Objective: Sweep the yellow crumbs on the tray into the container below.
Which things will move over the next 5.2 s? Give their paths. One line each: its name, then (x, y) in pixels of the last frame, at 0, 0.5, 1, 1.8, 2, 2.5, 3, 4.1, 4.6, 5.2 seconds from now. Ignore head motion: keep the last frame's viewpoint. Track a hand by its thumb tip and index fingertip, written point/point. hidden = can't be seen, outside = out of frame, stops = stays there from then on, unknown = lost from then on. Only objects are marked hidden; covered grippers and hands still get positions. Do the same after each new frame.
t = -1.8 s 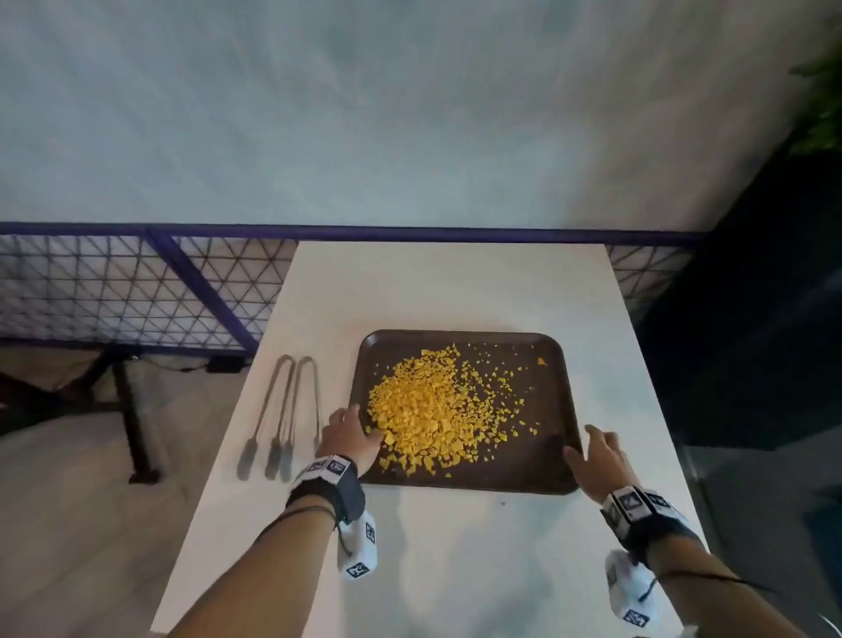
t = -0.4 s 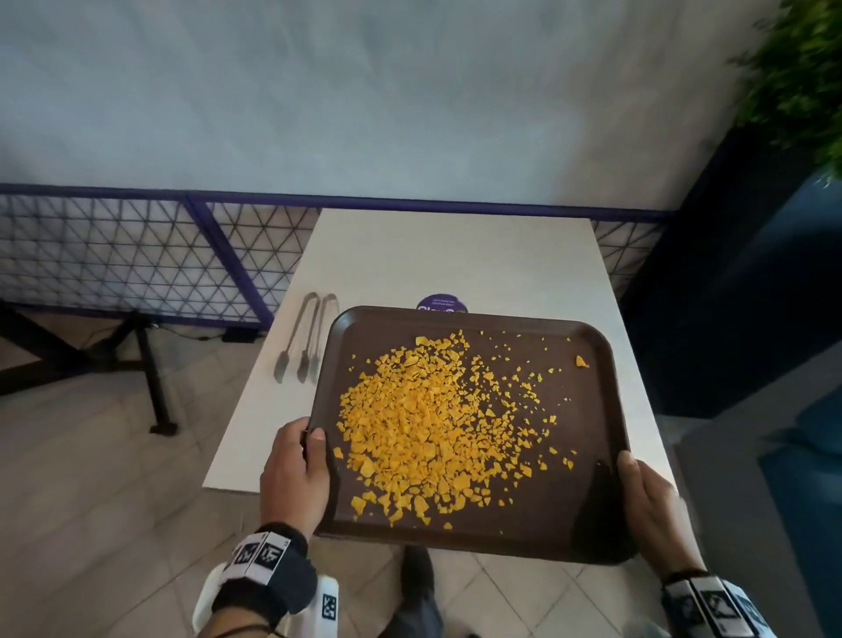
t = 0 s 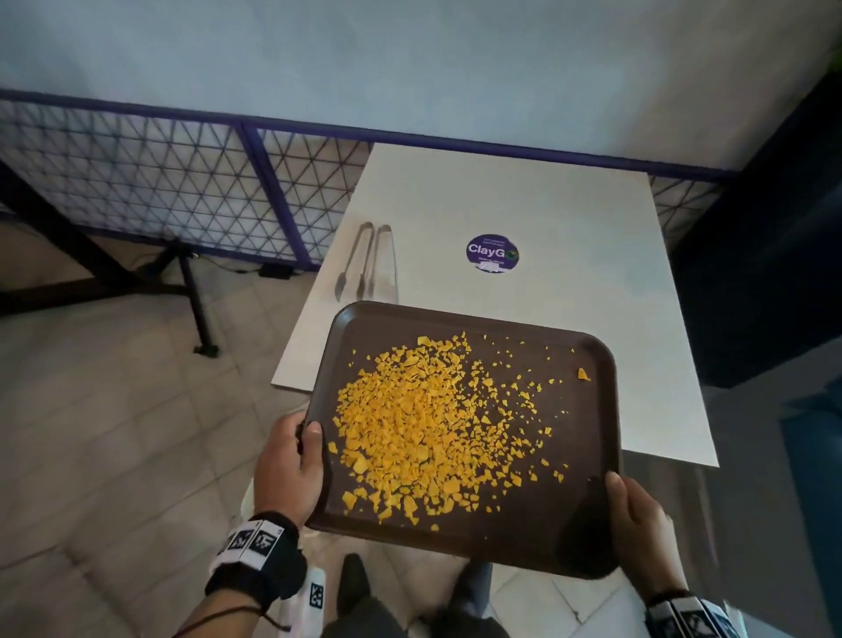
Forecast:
brown plastic tray: (467, 431) (349, 526) (343, 564) (371, 497) (386, 493) (389, 480) (389, 474) (370, 479) stops
pile of yellow crumbs: (421, 429) (302, 523) (297, 561) (337, 493) (352, 484) (353, 471) (350, 468) (336, 470) stops
left hand: (313, 425)/(312, 417) (194, 525)/(192, 516) (201, 562)/(196, 554) (272, 490)/(269, 483) (305, 507)/(300, 480) (377, 546)/(382, 511) (390, 552)/(397, 519) (373, 511)/(374, 483) (353, 517)/(351, 489) (369, 497)/(366, 468)
right hand: (611, 479)/(602, 509) (477, 584)/(467, 562) (458, 592)/(445, 595) (447, 522)/(443, 524) (448, 525)/(444, 525) (449, 503)/(444, 508) (446, 494)/(443, 496) (430, 491)/(422, 497) stops

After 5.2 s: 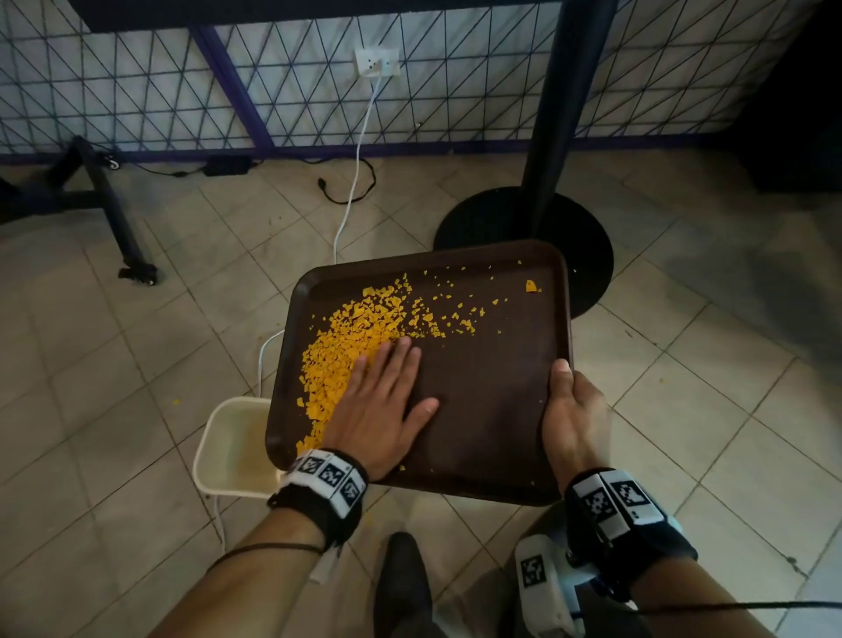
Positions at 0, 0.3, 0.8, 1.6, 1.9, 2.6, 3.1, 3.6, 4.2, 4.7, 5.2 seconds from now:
brown plastic tray: (425, 370) (420, 373) (422, 378) (429, 374) (423, 377) (429, 372) (431, 372) (446, 362) (430, 370) (424, 380) (418, 384)
pile of yellow crumbs: (350, 351) (346, 375) (349, 367) (357, 365) (335, 367) (338, 367) (357, 378) (366, 361) (350, 371) (340, 381) (336, 388)
left hand: (430, 397)/(412, 350) (534, 372)/(527, 323) (489, 346)/(482, 298) (542, 324)/(529, 279) (440, 330)/(423, 289) (421, 349)/(397, 311) (465, 430)/(458, 380) (454, 460)/(440, 406) (433, 509)/(426, 456) (437, 522)/(433, 469) (410, 457)/(400, 411)
right hand: (570, 356)/(542, 370) (562, 360)/(535, 373) (562, 362)/(538, 381) (567, 360)/(543, 384) (559, 360)/(534, 379) (564, 356)/(540, 377) (566, 355)/(540, 376) (582, 352)/(555, 374) (559, 361)/(536, 380) (543, 364)/(526, 384) (535, 366)/(520, 384)

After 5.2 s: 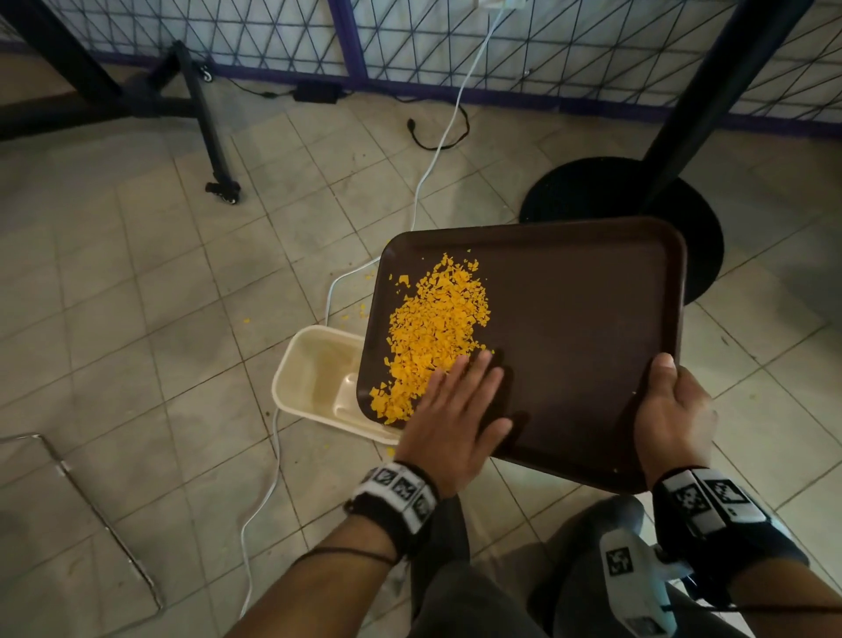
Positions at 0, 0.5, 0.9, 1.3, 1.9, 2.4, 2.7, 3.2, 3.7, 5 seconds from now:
pile of yellow crumbs: (433, 334) (428, 322) (415, 328) (414, 341) (413, 333) (403, 345) (395, 337) (416, 378) (411, 382) (378, 373)
left hand: (504, 418)/(495, 370) (463, 392)/(454, 347) (502, 349)/(481, 304) (532, 345)/(508, 296) (521, 310)/(493, 265) (461, 330)/(430, 293) (481, 292)/(448, 260) (449, 280)/(416, 255) (425, 303)/(398, 277) (466, 345)/(438, 305)
right hand: (673, 351)/(642, 367) (670, 356)/(639, 371) (670, 360)/(638, 375) (666, 364)/(632, 382) (663, 362)/(633, 381) (664, 365)/(633, 386) (663, 365)/(634, 384) (661, 365)/(631, 384) stops

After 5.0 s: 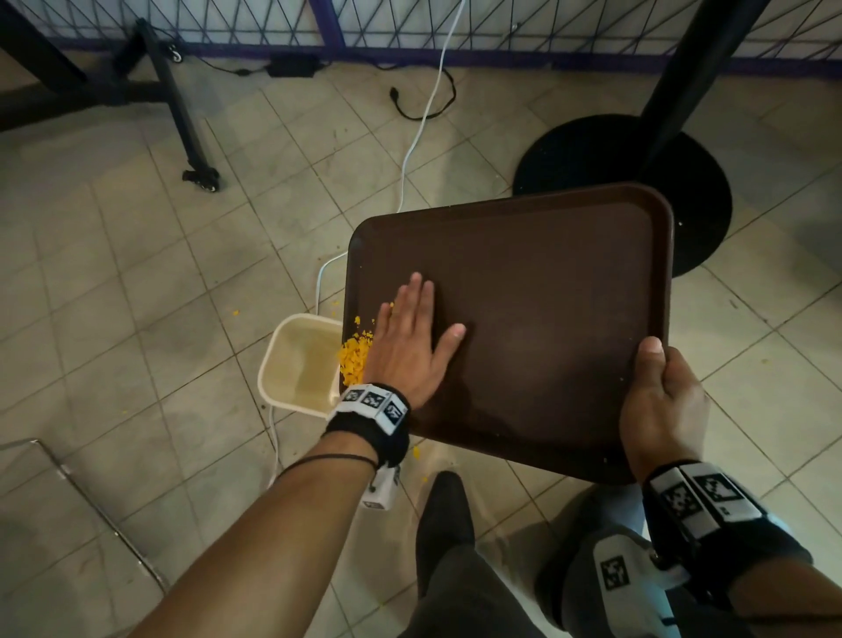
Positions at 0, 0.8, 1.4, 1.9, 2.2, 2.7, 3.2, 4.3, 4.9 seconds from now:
brown plastic tray: (504, 328) (505, 325) (506, 317) stops
pile of yellow crumbs: (363, 360) (397, 370) (386, 361) (401, 368) (395, 360) (375, 368) (389, 375) (368, 374) (358, 375)
left hand: (455, 325)/(424, 284) (397, 359)/(371, 331) (425, 342)/(398, 308) (409, 333)/(381, 304) (420, 354)/(394, 315) (402, 402)/(383, 362) (389, 362)/(365, 332) (428, 377)/(397, 337) (420, 423)/(401, 376)

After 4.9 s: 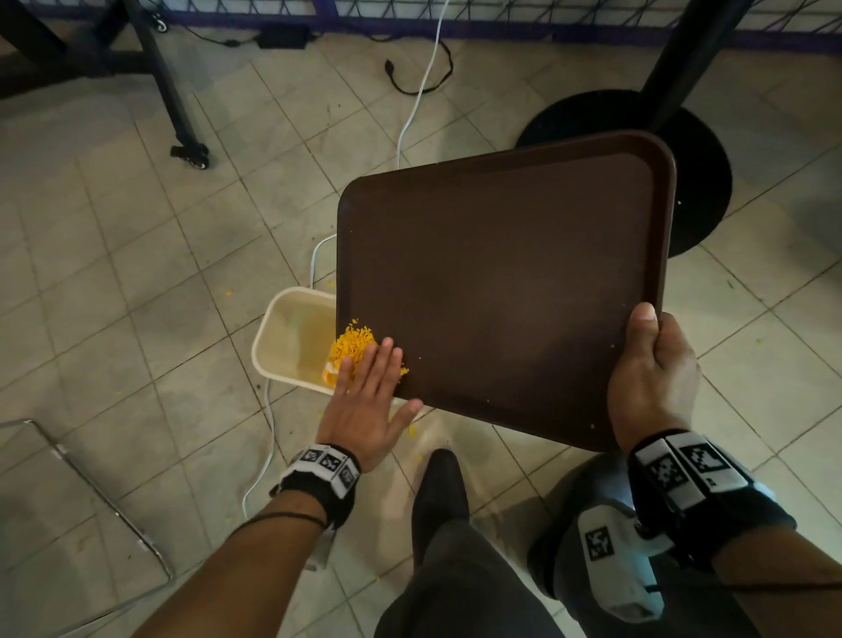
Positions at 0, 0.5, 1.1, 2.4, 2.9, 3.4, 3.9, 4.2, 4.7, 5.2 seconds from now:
pile of yellow crumbs: (353, 353) (372, 373) (353, 367) hidden (375, 393) (347, 378) (352, 380) (347, 369) (359, 381) (361, 380)
left hand: (415, 400)/(396, 354) (367, 334)/(354, 301) (441, 420)/(433, 374) (390, 358)/(369, 325) (379, 351)/(356, 324) (461, 433)/(448, 377) (369, 392)/(353, 361) (386, 404)/(374, 366) (369, 384)/(359, 357) (367, 388)/(357, 359)

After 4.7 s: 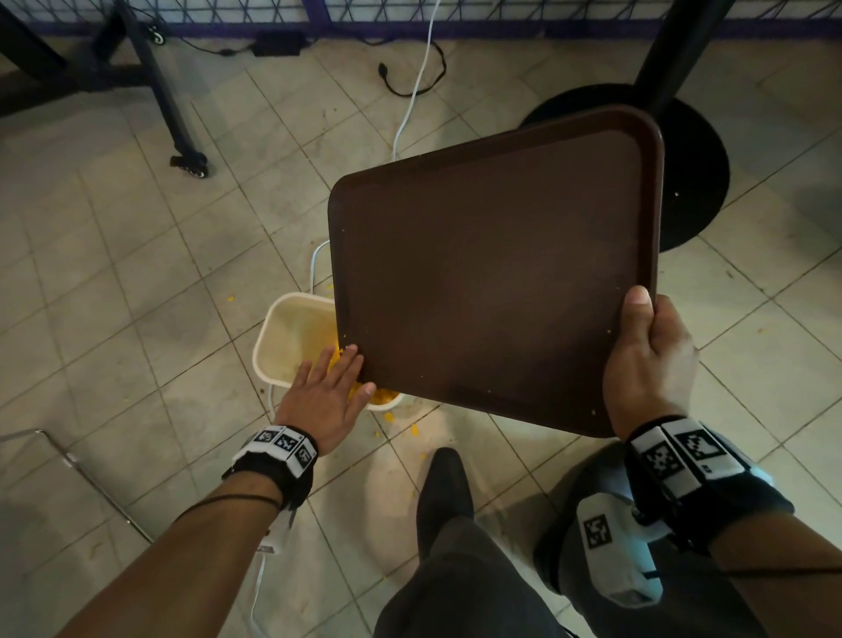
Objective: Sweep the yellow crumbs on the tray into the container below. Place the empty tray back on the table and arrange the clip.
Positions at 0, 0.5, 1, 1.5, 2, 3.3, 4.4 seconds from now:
brown plastic tray: (493, 271) (494, 267) (496, 264) (495, 266) (493, 265) (502, 273) (570, 319)
left hand: (369, 385)/(359, 358) (366, 388)/(356, 360) (363, 379)/(353, 350) (374, 388)/(367, 357) (370, 389)/(361, 356) (336, 362)/(320, 336) (367, 321)/(375, 328)
right hand: (648, 285)/(616, 312) (648, 284)/(619, 318) (648, 283)/(621, 316) (649, 284)/(620, 313) (649, 284)/(619, 316) (657, 285)/(624, 316) (775, 324)/(740, 349)

